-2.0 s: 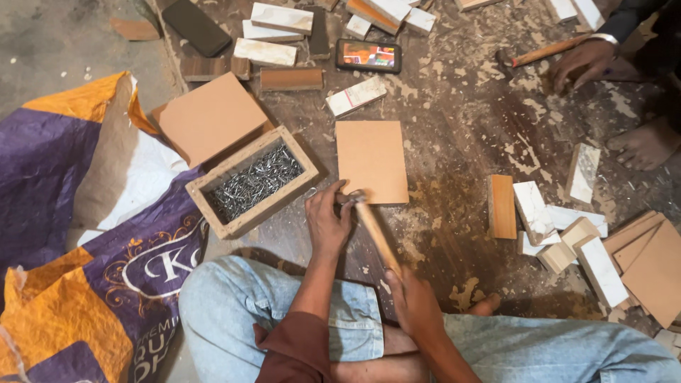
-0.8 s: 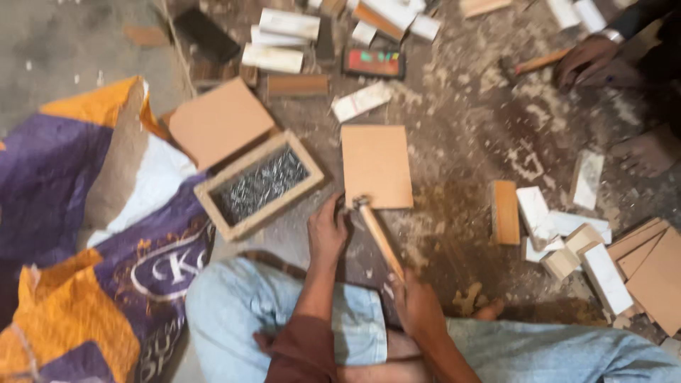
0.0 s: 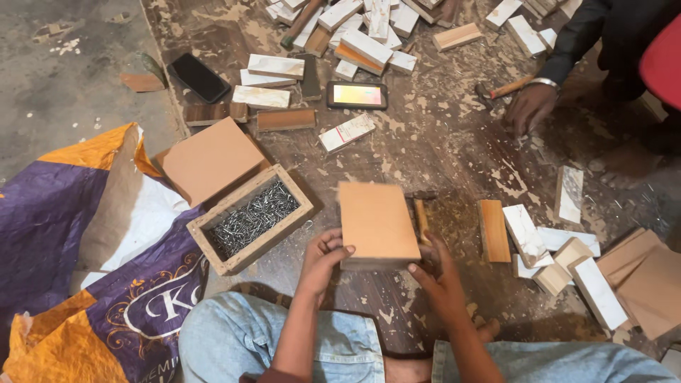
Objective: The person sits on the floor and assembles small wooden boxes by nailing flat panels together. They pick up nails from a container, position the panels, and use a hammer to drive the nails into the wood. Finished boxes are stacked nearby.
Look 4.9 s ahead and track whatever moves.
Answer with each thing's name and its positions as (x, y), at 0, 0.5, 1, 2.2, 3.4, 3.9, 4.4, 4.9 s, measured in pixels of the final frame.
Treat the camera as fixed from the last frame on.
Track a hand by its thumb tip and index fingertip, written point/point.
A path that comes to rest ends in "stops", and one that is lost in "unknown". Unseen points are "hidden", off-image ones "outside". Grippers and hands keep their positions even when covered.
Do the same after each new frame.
left hand: (351, 250)/(352, 233) (323, 247)/(320, 232) (131, 265)/(79, 262) (359, 305)/(344, 264) (390, 244)/(405, 206) (397, 256)/(401, 213) (401, 257)/(403, 211) (404, 256)/(399, 211)
right hand: (412, 267)/(426, 235) (426, 214)/(418, 204) (440, 227)/(432, 220) (444, 272)/(430, 255) (393, 246)/(410, 216) (394, 250)/(400, 222) (398, 248)/(401, 218) (389, 252)/(395, 222)

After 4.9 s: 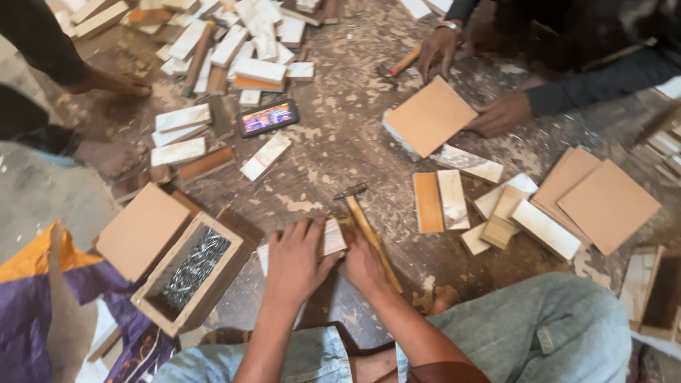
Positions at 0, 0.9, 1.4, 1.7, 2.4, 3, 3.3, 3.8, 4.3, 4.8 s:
wooden-handled hammer: (371, 236) (363, 228) (371, 230) (385, 232) (399, 253) (392, 272) (395, 280) (381, 221) stops
left hand: (339, 256)/(320, 216) (198, 261)/(188, 265) (198, 248)/(193, 243) (320, 242)/(322, 224) (333, 240)/(336, 227) (341, 241)/(326, 208) (341, 242)/(326, 208) (334, 239)/(328, 216) (328, 242)/(336, 231) (328, 245)/(332, 233)
right hand: (339, 253)/(333, 224) (367, 247)/(369, 215) (373, 250)/(388, 230) (389, 256)/(388, 257) (404, 278)/(394, 272) (415, 318)/(411, 267) (413, 315)/(410, 268) (387, 238)/(392, 216) (325, 257)/(328, 204) (336, 253)/(332, 209)

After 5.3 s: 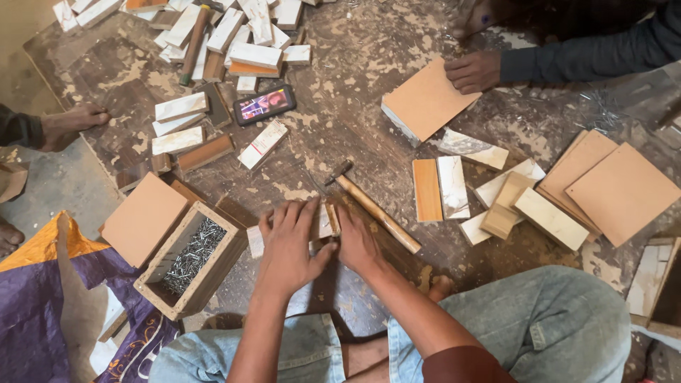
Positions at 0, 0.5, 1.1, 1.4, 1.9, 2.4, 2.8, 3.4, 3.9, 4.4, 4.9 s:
white laminated wood strip: (333, 219) (324, 222) (321, 225) (322, 226) (325, 227) (327, 226) (328, 225) (334, 224) (335, 219) (328, 226) (330, 225)
right hand: (333, 234)/(331, 196) (328, 237)/(331, 196) (325, 243)/(332, 212) (329, 244)/(330, 215) (329, 242)/(331, 209) (336, 248)/(333, 216) (332, 243)/(332, 222) (343, 255)/(339, 216) (331, 258)/(342, 201) (330, 233)/(329, 212) (332, 251)/(341, 214)

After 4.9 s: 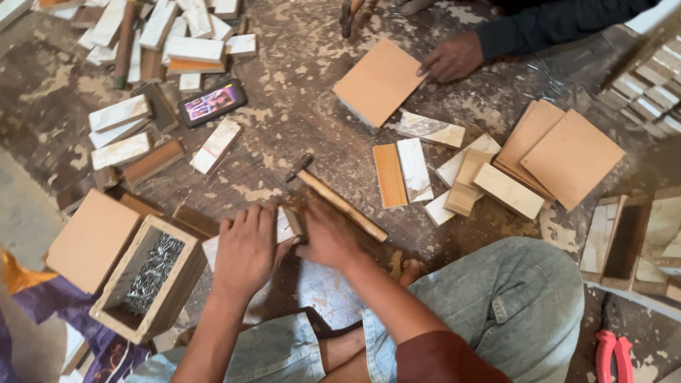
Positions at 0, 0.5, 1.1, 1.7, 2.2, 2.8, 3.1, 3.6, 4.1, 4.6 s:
wooden-handled hammer: (340, 203) (347, 192) (366, 238) (373, 234) (345, 235) (358, 249) (358, 249) (358, 249) (368, 186) (386, 243)
wooden box with tan panels: (250, 238) (252, 234) (257, 230) (257, 231) (258, 231) (276, 226) (289, 220) (282, 221) stops
white laminated wood strip: (293, 221) hidden hidden hidden hidden (276, 216) hidden hidden hidden hidden
left hand: (296, 242)/(271, 202) (300, 235)/(275, 198) (299, 234)/(278, 196) (302, 236)/(277, 198) (302, 233)/(276, 198) (237, 255)/(226, 223) (182, 254)/(176, 246) (162, 271)/(163, 268) (145, 269)/(146, 261) (211, 265)/(217, 256)
right hand: (298, 247)/(303, 209) (354, 215)/(353, 212) (400, 294)/(395, 251) (394, 284)/(390, 241) (378, 279)/(369, 235) (311, 230)/(312, 175) (287, 246)/(255, 207) (315, 188)/(328, 152) (362, 199)/(368, 197) (387, 294)/(382, 276)

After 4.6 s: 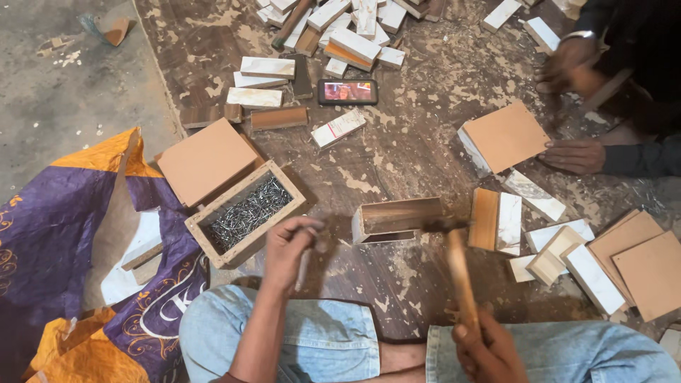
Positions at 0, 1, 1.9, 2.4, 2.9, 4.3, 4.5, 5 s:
wooden-handled hammer: (462, 282) (441, 282) (417, 269) (383, 194) (389, 195) (438, 283) (496, 289) (429, 270)
left hand: (312, 230)/(321, 224) (364, 231)/(368, 213) (368, 232)/(363, 199) (372, 237)/(356, 197) (378, 243)/(366, 206) stops
right hand: (459, 329)/(452, 310) (460, 330)/(452, 296) (436, 316)/(440, 275) (389, 239)/(392, 213) (396, 244)/(398, 220) (466, 337)/(467, 301) (474, 339)/(479, 306) (449, 326)/(450, 289)

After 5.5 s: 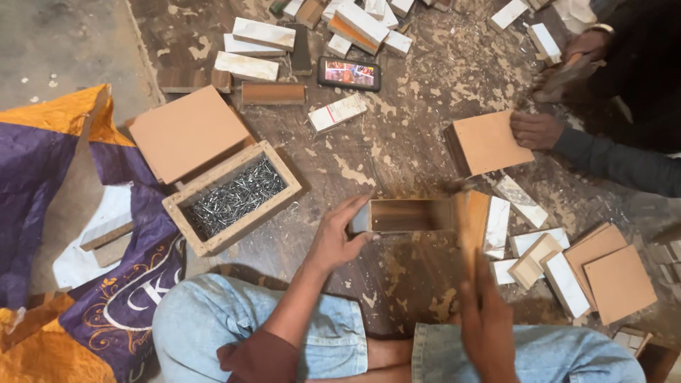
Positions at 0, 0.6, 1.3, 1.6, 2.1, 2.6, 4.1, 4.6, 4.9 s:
wooden-handled hammer: (468, 250) (438, 238) (436, 238) (442, 274) (434, 277) (429, 279) (427, 257) (405, 245) (401, 250)
wooden box with tan panels: (404, 216) (359, 192) (358, 176) stops
left hand: (373, 235)/(368, 193) (380, 224)/(386, 194) (232, 196)/(226, 194) (229, 190)/(227, 192) (238, 189)/(238, 191) (217, 200)/(216, 195) (380, 205)/(387, 197) (379, 207)/(380, 184) (378, 207)/(379, 184)
right hand: (466, 290)/(480, 258) (436, 219)/(441, 209) (438, 239)/(429, 242) (447, 282)/(434, 277) (439, 285)/(429, 281) (430, 286)/(420, 282) (426, 283)/(414, 274) (409, 276)/(410, 274) (405, 280)/(406, 279)

